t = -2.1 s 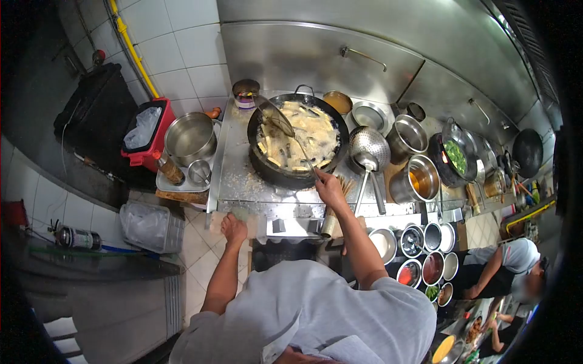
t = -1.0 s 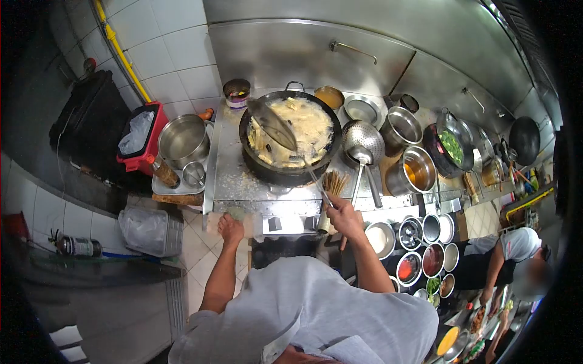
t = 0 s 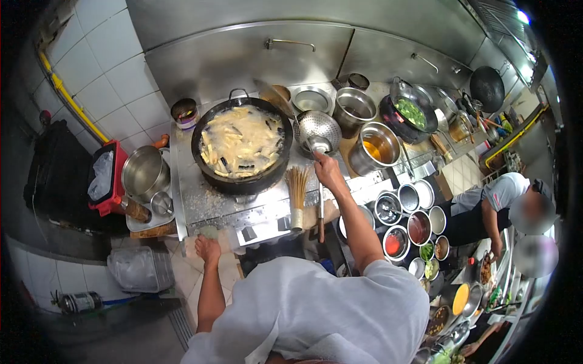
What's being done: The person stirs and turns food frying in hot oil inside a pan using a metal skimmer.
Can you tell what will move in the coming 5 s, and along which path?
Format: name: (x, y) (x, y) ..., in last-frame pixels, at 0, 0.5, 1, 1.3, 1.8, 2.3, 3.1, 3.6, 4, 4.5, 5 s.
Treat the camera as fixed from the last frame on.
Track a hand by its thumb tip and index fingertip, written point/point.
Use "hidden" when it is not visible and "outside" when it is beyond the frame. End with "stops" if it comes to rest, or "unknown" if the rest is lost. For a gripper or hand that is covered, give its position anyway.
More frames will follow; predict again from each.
metal mesh skimmer: (276, 100) (263, 107) (240, 123) (236, 124) (251, 109) (262, 127) (235, 139) (244, 130) (246, 126) (244, 120) (235, 111)
batch of eggplant strips: (241, 142) (241, 142) (231, 145) stops
right hand: (317, 163)/(317, 151) (311, 156)/(304, 151) (290, 166)/(283, 159) (295, 173)/(287, 167) (313, 172)/(308, 159) (311, 181)/(306, 173) (283, 183)/(276, 177) (294, 182)/(287, 175) (297, 183)/(289, 172) (297, 186)/(291, 176) (291, 171)/(286, 163)

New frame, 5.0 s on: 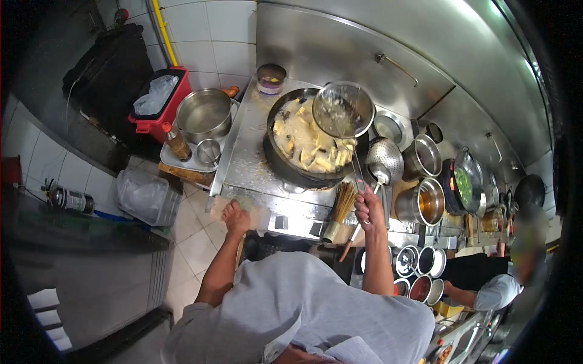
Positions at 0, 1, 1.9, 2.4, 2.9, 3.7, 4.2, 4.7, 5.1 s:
metal mesh skimmer: (343, 111) (294, 93) (342, 122) (341, 130) (410, 130) (431, 158) stops
left hand: (243, 212)/(235, 203) (244, 212)/(234, 203) (245, 212)/(236, 204) (246, 209)/(236, 204) (246, 207)/(237, 202) (246, 207)/(235, 202) (242, 213)/(232, 203) (220, 286)/(217, 282) (222, 277)/(222, 280)
right hand: (363, 192)/(361, 183) (336, 176)/(335, 163) (360, 203)/(362, 189) (356, 226)/(358, 210) (393, 213)/(394, 203) (411, 225)/(401, 214) (319, 274)/(317, 275) (307, 294)/(304, 294) (306, 276)/(305, 276)

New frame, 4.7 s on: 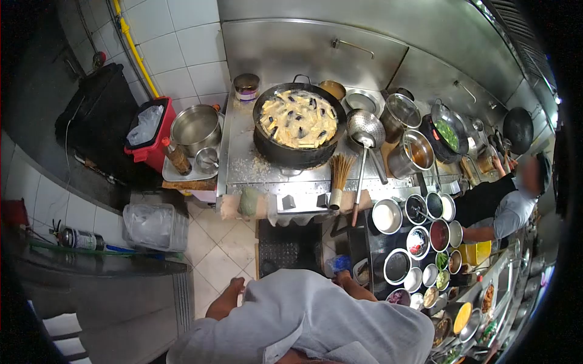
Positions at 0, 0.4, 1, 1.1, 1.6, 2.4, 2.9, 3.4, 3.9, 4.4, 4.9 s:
right hand: (332, 271)/(330, 273) (326, 252)/(325, 253) (331, 261)/(330, 264) (330, 262)/(329, 264) (328, 259)/(326, 261) (326, 259)/(325, 260) (326, 260)/(325, 261) (327, 259)/(325, 260) (327, 260)/(326, 261) stops

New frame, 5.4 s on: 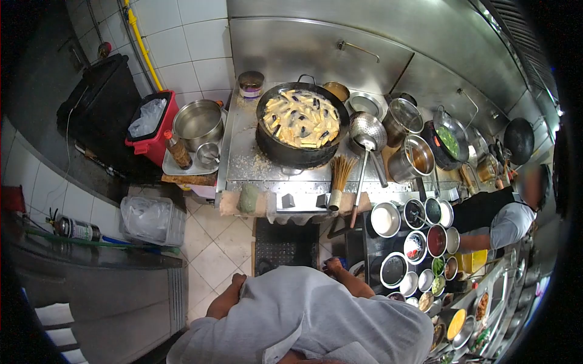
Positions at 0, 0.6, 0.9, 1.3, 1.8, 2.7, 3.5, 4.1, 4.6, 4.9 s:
metal mesh skimmer: (406, 117) (406, 117) (406, 117) (406, 117) (406, 117) (406, 117) (343, 90) (315, 81) (341, 93) (343, 98)
left hand: (248, 274)/(243, 277) (248, 277)/(244, 278) (247, 276)/(244, 279) (248, 275)/(243, 278) (247, 276)/(244, 278) (246, 264)/(249, 271) (257, 261)/(255, 263) (245, 255)/(246, 258) (246, 259)/(245, 264) (247, 255)/(250, 257)
right hand: (323, 261)/(322, 262) (323, 261)/(322, 262) (323, 261)/(322, 262) (324, 262)/(322, 263) (323, 261)/(323, 262) (422, 173)/(408, 167) (375, 165)/(371, 157) (344, 145)/(344, 134) (364, 154)/(365, 143) (364, 157)/(365, 146)

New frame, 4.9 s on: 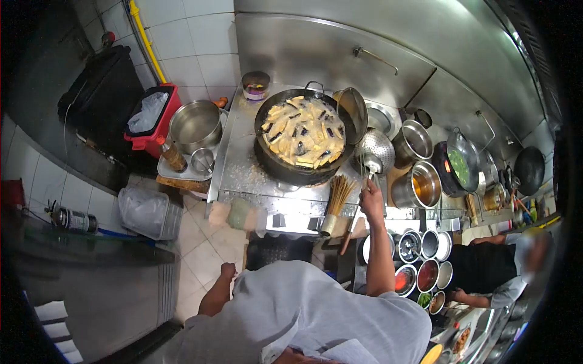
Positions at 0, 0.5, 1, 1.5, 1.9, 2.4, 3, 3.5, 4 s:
metal mesh skimmer: (352, 116) (332, 130) (316, 114) (344, 107) (316, 115) (311, 111) (348, 119) (318, 139) (320, 125)
left hand: (235, 266)/(237, 268) (235, 275)/(233, 277) (234, 272)/(233, 274) (233, 274)/(231, 275) (233, 278)/(233, 280) (233, 277)/(231, 276) (235, 272)/(232, 271) (234, 274)/(234, 276) (233, 277)/(232, 277)
right hand: (364, 190)/(368, 176) (350, 189)/(351, 191) (347, 196)/(347, 181) (366, 172)/(365, 160) (347, 172)/(342, 163) (356, 184)/(351, 171) (368, 193)/(371, 180) (342, 197)/(340, 189) (347, 187)/(345, 182)

